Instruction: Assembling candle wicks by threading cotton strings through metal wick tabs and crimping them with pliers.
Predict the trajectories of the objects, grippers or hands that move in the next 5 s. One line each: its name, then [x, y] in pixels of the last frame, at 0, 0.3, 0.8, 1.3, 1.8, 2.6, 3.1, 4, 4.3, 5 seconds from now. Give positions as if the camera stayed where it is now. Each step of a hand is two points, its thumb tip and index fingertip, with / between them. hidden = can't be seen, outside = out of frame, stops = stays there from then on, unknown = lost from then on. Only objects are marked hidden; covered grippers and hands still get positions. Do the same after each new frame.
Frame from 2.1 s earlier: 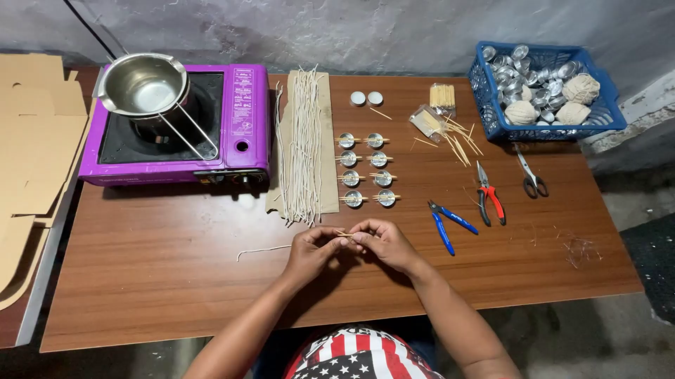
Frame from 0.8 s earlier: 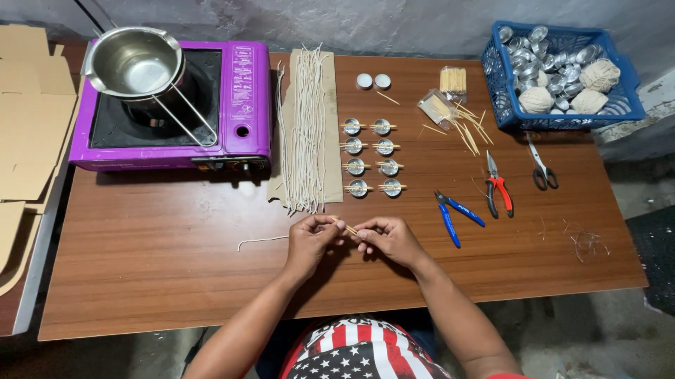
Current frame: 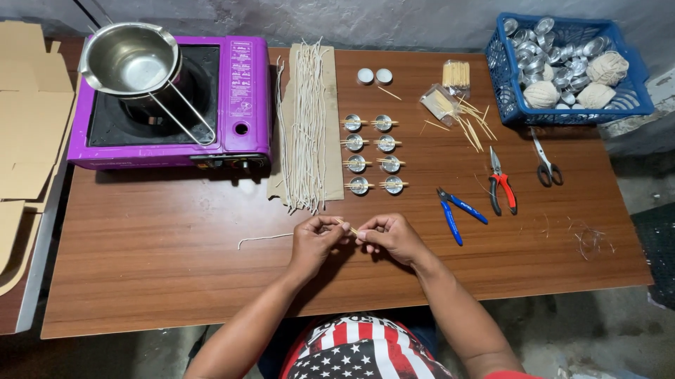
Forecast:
pair of wooden toothpicks: [353, 231] [350, 228] [352, 229] [352, 228] [355, 235] [342, 222] [344, 221] [352, 227] [355, 232] [357, 235]
coil of thin wire: [591, 241] [591, 241] [591, 241] [591, 241] [591, 241] [591, 241] [592, 239] [497, 240] stops
left hand: [346, 225]/[342, 220] [345, 221]/[339, 219] [347, 223]/[341, 220] [347, 223]/[341, 221] [347, 239]/[350, 234] [342, 224]/[342, 223] [344, 224]/[344, 222] [351, 230]/[351, 228] [353, 234]/[354, 232] [351, 241]/[355, 238]
right hand: [359, 237]/[356, 231] [363, 237]/[356, 230] [360, 235]/[356, 232] [357, 234]/[354, 229] [360, 236]/[359, 235] [482, 190]/[494, 184] [464, 195]/[465, 197] [368, 242]/[365, 238] [366, 236]/[363, 233] [364, 238]/[361, 231]

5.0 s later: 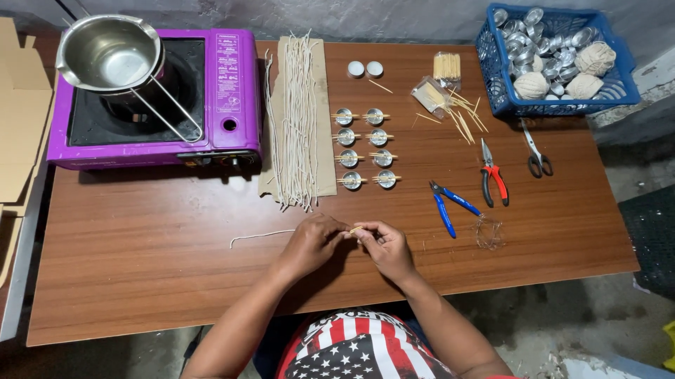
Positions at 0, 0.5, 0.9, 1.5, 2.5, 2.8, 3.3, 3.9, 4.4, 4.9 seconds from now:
pair of wooden toothpicks: [350, 231] [349, 232] [351, 232] [349, 230] [351, 244] [355, 255] [349, 242] [353, 239] [355, 251] [353, 250]
coil of thin wire: [488, 234] [487, 233] [488, 233] [487, 233] [486, 233] [492, 233] [486, 241] [485, 245] [484, 243] [488, 248]
left hand: [344, 236]/[348, 233] [346, 240]/[349, 237] [348, 238]/[348, 235] [348, 233]/[349, 230] [349, 246]/[348, 245] [352, 257]/[353, 256] [345, 245]/[348, 243] [351, 240]/[355, 239] [353, 249]/[358, 249] [349, 253]/[349, 252]
right hand: [357, 233]/[354, 226] [356, 233]/[352, 229] [357, 233]/[354, 228] [359, 236]/[356, 232] [360, 242]/[356, 240] [364, 247]/[367, 247] [354, 246]/[358, 247] [359, 247]/[356, 245] [366, 247]/[360, 246] [359, 250]/[366, 249]

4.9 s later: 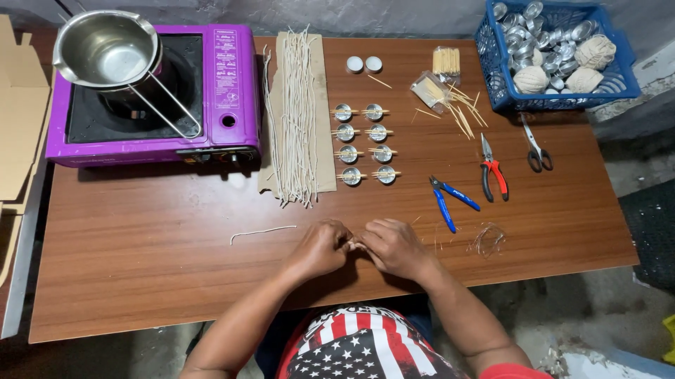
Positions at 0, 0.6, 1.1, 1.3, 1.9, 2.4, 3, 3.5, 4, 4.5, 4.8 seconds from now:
pair of wooden toothpicks: [353, 244] [352, 235] [355, 246] [357, 252] [352, 236] [354, 231] [358, 233] [357, 232] stops
left hand: [349, 248]/[349, 246] [349, 237]/[353, 235] [354, 249]/[357, 247] [356, 254]/[356, 253] [349, 238]/[352, 238] [353, 230]/[356, 230] [355, 234]/[359, 233] [355, 231]/[358, 229] stops
right hand: [359, 245]/[366, 243] [358, 242]/[355, 240] [366, 243]/[361, 241] [365, 244]/[364, 242] [359, 241]/[360, 239] [360, 242]/[359, 239] [369, 233]/[369, 232] [361, 240]/[359, 239] [363, 237]/[362, 236] [362, 237]/[360, 235] [362, 238]/[362, 230]

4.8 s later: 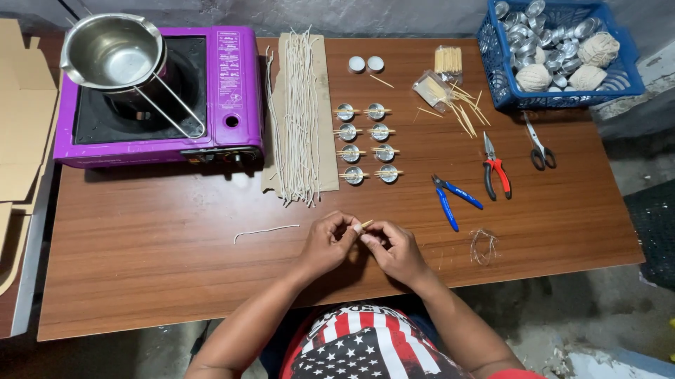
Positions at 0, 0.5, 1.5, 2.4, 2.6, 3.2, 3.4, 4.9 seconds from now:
pair of wooden toothpicks: [361, 226] [361, 227] [363, 234] [363, 229] [364, 229] [359, 223] [356, 219] [356, 204]
coil of thin wire: [482, 247] [483, 247] [482, 245] [477, 244] [476, 244] [504, 252] stops
blue-handled wire cutters: [450, 197] [450, 197] [450, 197] [450, 197] [450, 197] [450, 197] [450, 197] [377, 241]
left hand: [355, 228]/[357, 229] [355, 228]/[358, 229] [361, 237]/[361, 235] [360, 235]/[365, 228] [362, 234]/[365, 229] [359, 228]/[360, 226] [358, 224]/[360, 221] [359, 208]/[361, 206]
right hand: [364, 237]/[365, 229] [365, 231]/[365, 226] [369, 237]/[369, 233] [368, 231]/[366, 225] [367, 232]/[366, 225] [404, 235]/[400, 221] [458, 205]/[456, 192] [380, 234]/[360, 235]

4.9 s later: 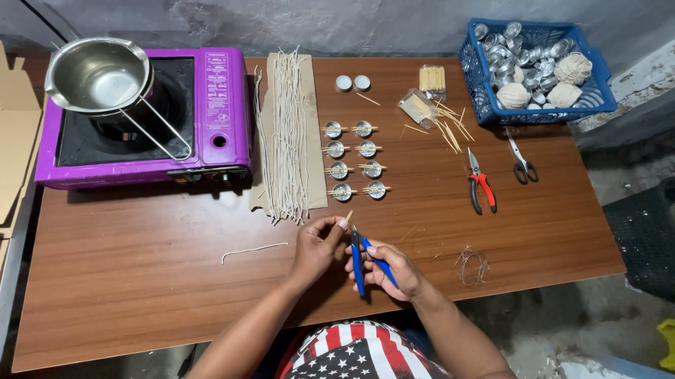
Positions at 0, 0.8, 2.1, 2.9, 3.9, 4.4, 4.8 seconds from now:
pair of wooden toothpicks: [345, 221] [346, 223] [353, 231] [341, 232] [338, 237] stops
blue-handled wire cutters: [366, 257] [365, 256] [367, 260] [425, 212] [430, 213] stops
left hand: [348, 224]/[350, 222] [351, 227]/[352, 224] [354, 233]/[354, 229] [341, 235]/[345, 232] [333, 242]/[331, 238] [329, 242]/[332, 239] [337, 241]/[333, 238]
right hand: [369, 250]/[349, 252] [367, 248]/[351, 249] [366, 250]/[356, 256] [410, 214]/[421, 195] [349, 238]/[345, 235] stops

